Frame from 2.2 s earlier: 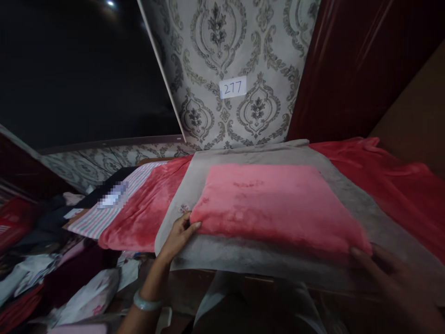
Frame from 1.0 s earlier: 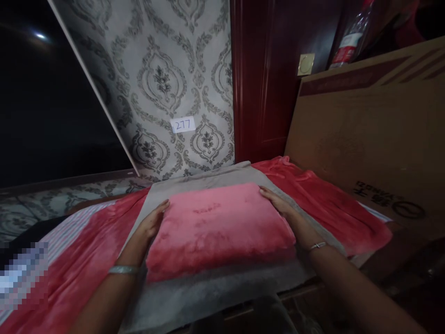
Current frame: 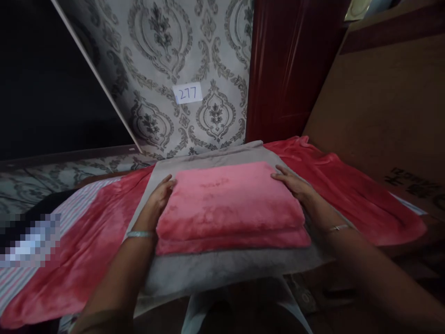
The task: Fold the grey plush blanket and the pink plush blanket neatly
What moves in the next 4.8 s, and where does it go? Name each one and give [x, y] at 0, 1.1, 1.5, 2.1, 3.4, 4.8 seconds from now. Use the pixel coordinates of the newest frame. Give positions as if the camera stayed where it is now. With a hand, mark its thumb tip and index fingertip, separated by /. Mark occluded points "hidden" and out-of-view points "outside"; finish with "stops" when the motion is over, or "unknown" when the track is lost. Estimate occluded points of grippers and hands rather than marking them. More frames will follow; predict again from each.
left hand: [178, 182]/[172, 173] [168, 236]/[167, 238] [170, 240]/[165, 246] unknown
right hand: [270, 174]/[273, 166] [298, 221]/[304, 212] [293, 221]/[297, 220] [302, 217]/[305, 222] [303, 211]/[306, 198] [262, 208]/[263, 193]

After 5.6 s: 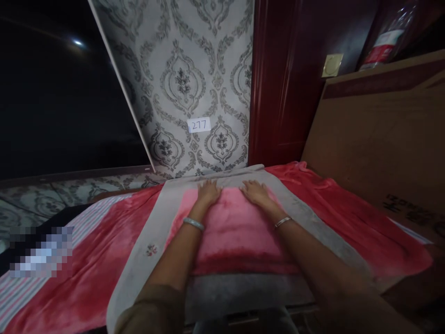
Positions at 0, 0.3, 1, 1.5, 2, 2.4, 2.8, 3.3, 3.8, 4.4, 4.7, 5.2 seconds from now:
left hand: [221, 188]/[216, 183] [218, 195]/[215, 192] [207, 201]/[200, 195] [210, 230]/[199, 214] [212, 243]/[204, 223] [212, 243]/[205, 224] [255, 235]/[247, 214] [264, 249]/[257, 224] [261, 269]/[256, 242] [212, 253]/[206, 232] [201, 257]/[193, 237] [196, 261]/[193, 241]
right hand: [242, 188]/[243, 185] [246, 194]/[247, 191] [259, 198]/[261, 191] [231, 203]/[229, 193] [241, 196]/[241, 188] [254, 192]/[256, 188] [256, 192]/[257, 188] [256, 193]/[258, 189] [256, 194]/[258, 190] [227, 200]/[223, 191] [186, 232]/[178, 223] [210, 199]/[211, 193]

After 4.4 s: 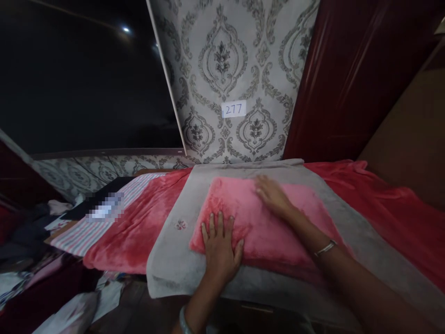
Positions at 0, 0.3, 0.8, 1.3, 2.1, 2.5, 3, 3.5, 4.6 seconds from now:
left hand: [236, 238]/[232, 217] [226, 239]/[220, 219] [220, 241]/[218, 223] [221, 238]/[217, 221] [267, 241]/[273, 223] [270, 244]/[276, 224] [262, 243]/[266, 224] [219, 226]/[217, 212] [243, 191]/[237, 181]
right hand: [257, 190]/[253, 180] [213, 213]/[205, 203] [237, 185]/[238, 180] [292, 187]/[293, 183] [298, 212]/[298, 199] [309, 223]/[304, 208] [294, 242]/[290, 222] [327, 239]/[322, 222] [273, 211]/[272, 197]

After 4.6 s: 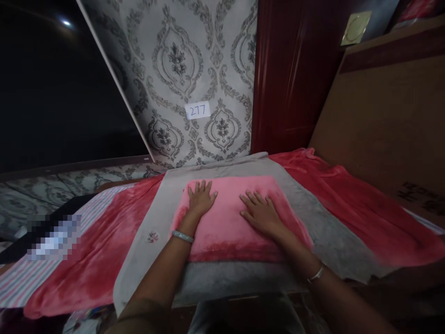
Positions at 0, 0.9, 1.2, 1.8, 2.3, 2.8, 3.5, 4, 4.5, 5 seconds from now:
left hand: [215, 192]/[210, 183] [202, 195]/[196, 186] [196, 199]/[193, 190] [232, 227]/[231, 210] [244, 254]/[245, 228] [242, 253]/[245, 230] [232, 257]/[239, 246] [211, 236]/[212, 217] [191, 237]/[189, 220] [188, 237]/[185, 222]
right hand: [242, 207]/[241, 194] [252, 183]/[253, 178] [258, 188]/[261, 181] [248, 205]/[240, 194] [257, 199]/[255, 187] [268, 193]/[265, 184] [237, 218]/[230, 203] [226, 234]/[214, 218] stops

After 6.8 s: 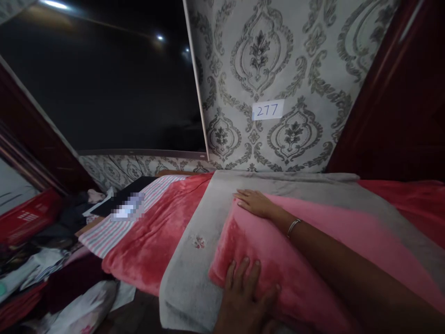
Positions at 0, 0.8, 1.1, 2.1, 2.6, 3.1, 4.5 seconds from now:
left hand: [279, 320]/[279, 286] [266, 308]/[277, 282] outside/[335, 303] outside/[391, 324] outside outside [314, 279]/[307, 245]
right hand: [238, 202]/[233, 195] [255, 213]/[247, 198] [284, 220]/[274, 205] [326, 227]/[317, 209] [339, 209]/[331, 199] [408, 250]/[398, 226] [332, 275]/[328, 245]

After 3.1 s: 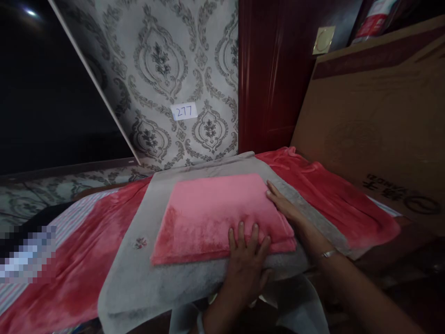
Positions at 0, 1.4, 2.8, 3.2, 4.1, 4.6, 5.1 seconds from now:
pink plush blanket: [222, 216] [222, 216] [225, 215] [223, 215] [221, 215] [215, 222] [217, 219]
left hand: [270, 272]/[270, 238] [226, 229]/[222, 209] [167, 226]/[160, 219] [169, 224]/[166, 220] [175, 218]/[172, 203] [165, 227]/[163, 209] [179, 201]/[176, 181]
right hand: [266, 190]/[265, 180] [235, 221]/[233, 204] [283, 216]/[280, 207] [279, 214]/[273, 205] [266, 201]/[260, 188] [263, 203]/[257, 190] [262, 213]/[256, 202]

